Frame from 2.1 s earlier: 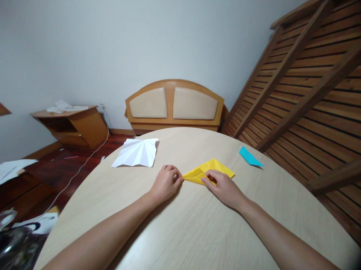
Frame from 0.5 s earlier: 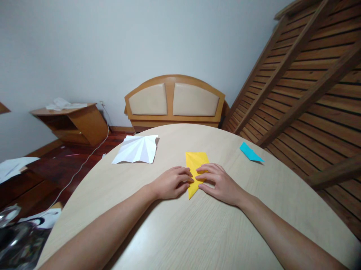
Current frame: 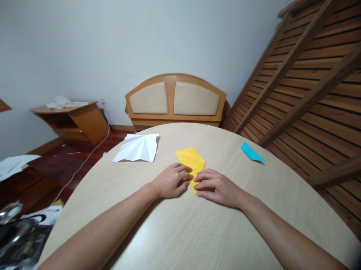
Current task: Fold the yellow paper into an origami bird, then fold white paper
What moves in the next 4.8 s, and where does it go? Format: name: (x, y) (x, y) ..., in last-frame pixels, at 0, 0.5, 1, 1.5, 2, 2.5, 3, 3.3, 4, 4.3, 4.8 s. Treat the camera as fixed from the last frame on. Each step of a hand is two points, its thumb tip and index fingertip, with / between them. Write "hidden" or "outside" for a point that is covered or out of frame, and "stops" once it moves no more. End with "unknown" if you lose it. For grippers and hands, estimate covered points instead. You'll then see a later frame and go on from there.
yellow origami paper: (192, 166) (192, 165) (192, 165) (191, 164) (191, 163) (187, 167) (186, 167) (187, 167) (191, 166) (194, 166) (201, 165)
left hand: (188, 183)/(194, 180) (188, 183)/(194, 181) (188, 183)/(194, 180) (188, 183)/(194, 178) (190, 186)/(194, 179) (194, 178)/(194, 178) (195, 179)/(193, 181) (195, 179)/(193, 180) (190, 178)/(195, 177) stops
right hand: (198, 194)/(193, 191) (201, 192)/(192, 193) (200, 192)/(191, 188) (196, 190)/(191, 190) (196, 185)/(193, 186) (202, 176)/(201, 177) (203, 174)/(203, 178) (202, 175)/(201, 175) (203, 175)/(201, 175) stops

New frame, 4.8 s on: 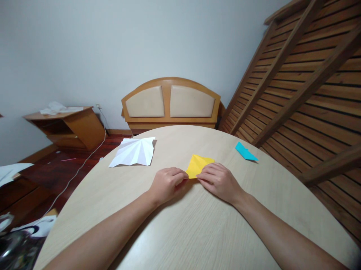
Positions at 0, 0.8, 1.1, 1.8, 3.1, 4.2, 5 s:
yellow origami paper: (197, 167) (195, 169) (195, 169) (193, 172) (184, 177) (182, 185) (182, 185)
left hand: (187, 180)/(189, 180) (178, 172)/(180, 174) (187, 179)/(190, 179) (185, 167)/(183, 166) (178, 164)/(176, 166) (182, 164)/(180, 167) (184, 166)/(183, 168)
right hand: (199, 178)/(197, 180) (198, 179)/(198, 183) (196, 181)/(195, 183) (205, 164)/(206, 159) (201, 171)/(201, 170) (201, 183)/(186, 179) (197, 181)/(187, 176)

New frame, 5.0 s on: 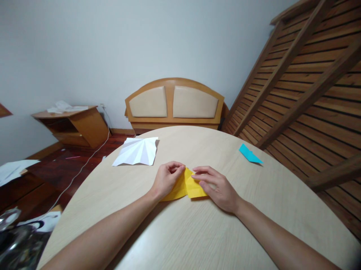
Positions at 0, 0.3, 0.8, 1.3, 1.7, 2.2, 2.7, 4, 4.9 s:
yellow origami paper: (185, 186) (186, 185) (187, 185) (187, 184) (185, 182) (183, 179) (183, 177) (190, 197) (185, 192)
left hand: (186, 167)/(185, 169) (186, 165)/(186, 167) (188, 167)/(187, 167) (187, 167)/(185, 165) (185, 165)/(182, 163) (182, 163)/(179, 162) (181, 163)/(177, 163) (194, 177)/(188, 179) (180, 178)/(183, 173)
right hand: (200, 182)/(190, 178) (197, 177)/(193, 173) (195, 179)/(200, 177) (198, 172)/(198, 176) (198, 172)/(198, 173) (198, 174)/(199, 170) (199, 172)/(199, 167) (192, 182)/(190, 179) (187, 198)/(189, 184)

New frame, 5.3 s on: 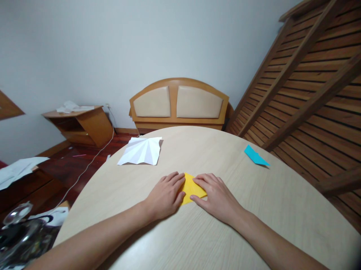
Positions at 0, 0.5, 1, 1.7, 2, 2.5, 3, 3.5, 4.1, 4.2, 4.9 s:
right hand: (193, 196)/(192, 182) (193, 194)/(191, 180) (195, 192)/(189, 179) (197, 192)/(187, 185) (195, 195)/(187, 185) (190, 199)/(190, 189) (185, 207)/(194, 184) (216, 212)/(226, 187) (183, 206)/(188, 179) (195, 212)/(198, 183) (193, 203)/(188, 179)

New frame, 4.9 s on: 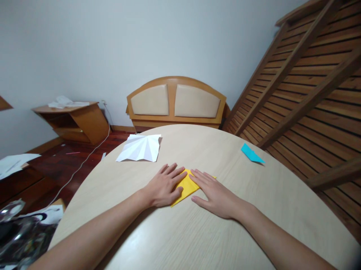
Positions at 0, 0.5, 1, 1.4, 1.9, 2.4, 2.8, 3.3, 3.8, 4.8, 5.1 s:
yellow origami paper: (188, 185) (188, 185) (187, 185) (187, 184) (187, 172) (182, 172) (186, 176) (192, 175) (196, 188) (197, 199) (196, 197)
left hand: (183, 190)/(189, 173) (189, 201)/(191, 176) (189, 206)/(187, 176) (187, 202)/(187, 177) (183, 174)/(176, 164) (190, 176)/(183, 171) (183, 179)/(185, 172) (181, 180)/(184, 164) (178, 165)/(181, 163) (183, 174)/(183, 176) (184, 173)/(182, 178)
right hand: (192, 198)/(188, 175) (195, 191)/(188, 178) (196, 187)/(190, 179) (201, 187)/(185, 178) (200, 177)/(192, 171) (193, 181)/(185, 174) (200, 175)/(191, 165) (206, 174)/(196, 161) (208, 177)/(197, 175) (206, 181)/(198, 180) (206, 181)/(199, 179)

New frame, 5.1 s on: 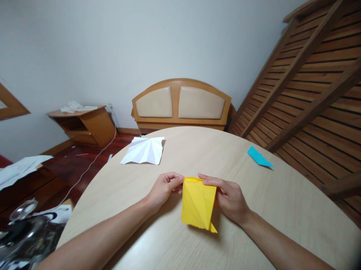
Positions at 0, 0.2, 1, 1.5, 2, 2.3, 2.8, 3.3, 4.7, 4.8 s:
yellow origami paper: (199, 203) (201, 205) (208, 201) (198, 197) (199, 202) (200, 204) (191, 186) (196, 189) (195, 197) (197, 195)
left hand: (187, 178)/(185, 182) (188, 178)/(186, 183) (191, 181)/(189, 181) (186, 176)/(181, 180) (187, 182)/(185, 185) (189, 184)/(188, 188) (179, 174)/(178, 177) (188, 197)/(194, 187) (189, 204)/(193, 178) (189, 203)/(193, 178)
right hand: (210, 187)/(202, 184) (210, 187)/(204, 187) (207, 187)/(209, 181) (211, 176)/(203, 172) (201, 179)/(199, 181) (201, 178)/(198, 179) (199, 181)/(201, 180) (205, 180)/(202, 175) (199, 225)/(195, 194) (194, 233)/(188, 198)

